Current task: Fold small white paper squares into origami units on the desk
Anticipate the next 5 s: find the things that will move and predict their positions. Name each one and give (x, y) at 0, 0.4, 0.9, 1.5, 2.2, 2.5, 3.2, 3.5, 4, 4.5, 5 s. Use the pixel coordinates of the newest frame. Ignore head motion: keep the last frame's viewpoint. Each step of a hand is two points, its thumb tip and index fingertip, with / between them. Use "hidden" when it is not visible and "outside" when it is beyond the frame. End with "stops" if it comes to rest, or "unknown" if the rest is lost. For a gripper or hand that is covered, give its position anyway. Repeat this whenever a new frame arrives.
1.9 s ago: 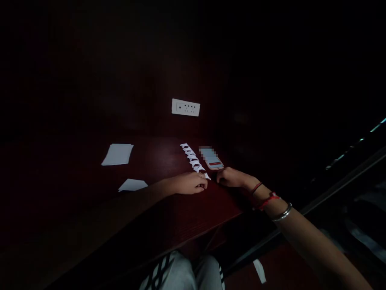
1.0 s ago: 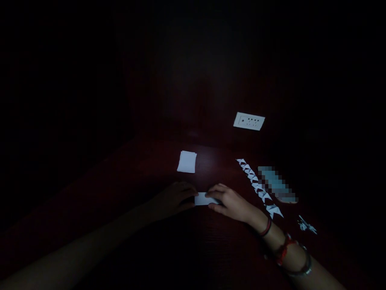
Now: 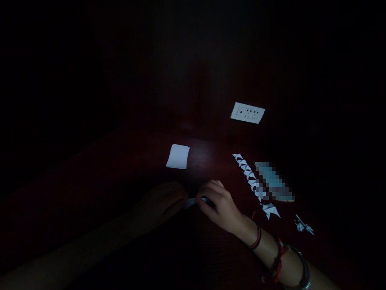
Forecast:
left hand: (184, 200)/(188, 203) (181, 198)/(189, 197) (180, 195)/(187, 194) (179, 194)/(186, 193) (181, 199)/(186, 199) (179, 194)/(184, 195) (180, 191)/(182, 195) (182, 193)/(186, 196) (181, 193)/(185, 196) (180, 190)/(183, 192) (176, 186)/(185, 184)
right hand: (200, 200)/(197, 201) (199, 201)/(196, 202) (202, 196)/(198, 196) (202, 195)/(197, 195) (199, 201)/(195, 202) (205, 199)/(203, 200) (201, 200)/(198, 196) (198, 196)/(194, 194) (206, 197)/(203, 200) (216, 187)/(215, 189) (210, 200)/(198, 191)

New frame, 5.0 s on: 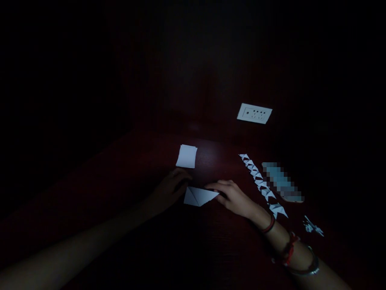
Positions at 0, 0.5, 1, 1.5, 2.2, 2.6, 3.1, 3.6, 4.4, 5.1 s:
white paper sheet with creases: (198, 197) (201, 197) (205, 201) stops
left hand: (185, 183)/(193, 181) (188, 205)/(196, 202) (197, 215)/(205, 203) (190, 218)/(200, 209) (189, 217)/(200, 208) stops
right hand: (216, 197)/(205, 188) (213, 200)/(206, 195) (212, 191)/(207, 189) (209, 196)/(203, 192) (212, 196)/(203, 193) (210, 201)/(200, 200) (210, 201)/(202, 202) (211, 202)/(203, 201) (211, 201)/(201, 201) (212, 202)/(200, 202)

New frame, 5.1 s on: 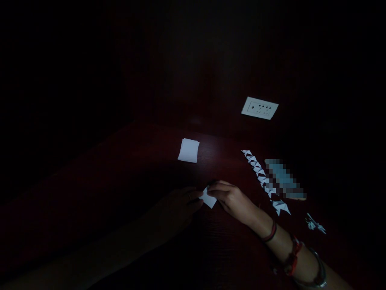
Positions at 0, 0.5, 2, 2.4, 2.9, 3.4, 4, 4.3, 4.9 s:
left hand: (190, 212)/(204, 204) (189, 209)/(203, 203) (204, 206)/(211, 195) (203, 204)/(211, 193) (202, 203)/(210, 195) (201, 202)/(210, 194) (201, 202)/(211, 195) (203, 201)/(211, 195) (203, 200)/(213, 191)
right hand: (215, 197)/(203, 197) (217, 196)/(204, 197) (225, 198)/(218, 202) (219, 198)/(211, 192) (219, 197)/(213, 192) (218, 195)/(214, 196) (218, 197)/(208, 191) (219, 197)/(213, 195) (225, 192)/(217, 186)

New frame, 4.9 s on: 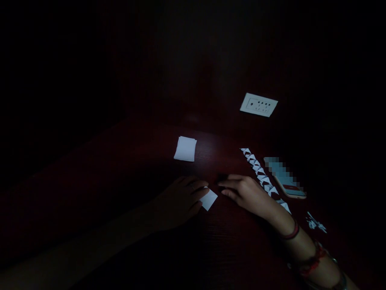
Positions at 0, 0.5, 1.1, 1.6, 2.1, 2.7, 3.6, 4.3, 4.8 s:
white paper sheet with creases: (208, 199) (206, 199) (207, 198) (207, 197) (206, 197) (210, 198) (204, 195) stops
left hand: (201, 201)/(211, 192) (201, 203)/(210, 189) (203, 200)/(210, 187) (201, 193)/(207, 183) (200, 193)/(206, 180) (201, 224)/(211, 207) (197, 196)/(200, 195) (194, 194)/(199, 193) (192, 190)/(194, 191)
right hand: (225, 192)/(216, 187) (221, 197)/(213, 200) (221, 198)/(217, 201) (222, 199)/(218, 203) (220, 200)/(216, 203) (217, 197)/(211, 193) (213, 196)/(210, 200) (225, 191)/(222, 193) (222, 192)/(220, 193)

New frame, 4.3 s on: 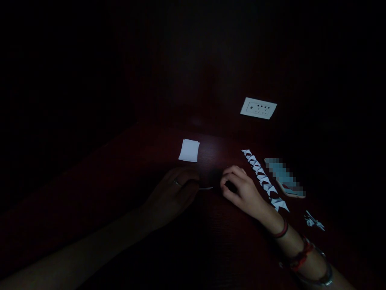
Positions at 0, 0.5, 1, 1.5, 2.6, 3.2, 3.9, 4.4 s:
white paper sheet with creases: (204, 188) (204, 188) (205, 190) (205, 191) (205, 187) (205, 194) (207, 195) (207, 196)
right hand: (223, 187)/(221, 189) (221, 187)/(219, 188) (216, 191)/(212, 191) (212, 196)/(207, 196) (217, 186)/(215, 189) (212, 195)/(207, 184) (218, 194)/(214, 195) (214, 187)/(213, 191)

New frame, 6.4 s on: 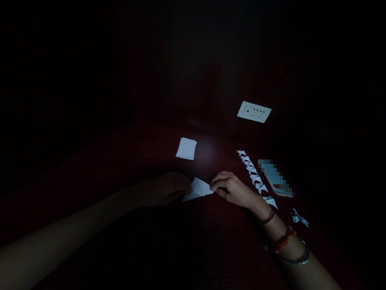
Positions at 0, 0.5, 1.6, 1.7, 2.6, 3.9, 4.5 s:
white paper sheet with creases: (199, 189) (200, 186) (197, 187) (197, 187) (197, 193) (192, 180) (198, 189)
left hand: (186, 193)/(195, 194) (192, 197)/(197, 190) (193, 186)/(189, 182) (195, 185)/(189, 181) (191, 185)/(190, 183) (183, 171)/(187, 171) (192, 182)/(196, 183)
right hand: (215, 191)/(211, 192) (209, 196)/(204, 188) (202, 189)/(202, 181) (202, 189)/(202, 182) (199, 190)/(197, 178) (222, 173)/(219, 173) (206, 188)/(204, 188)

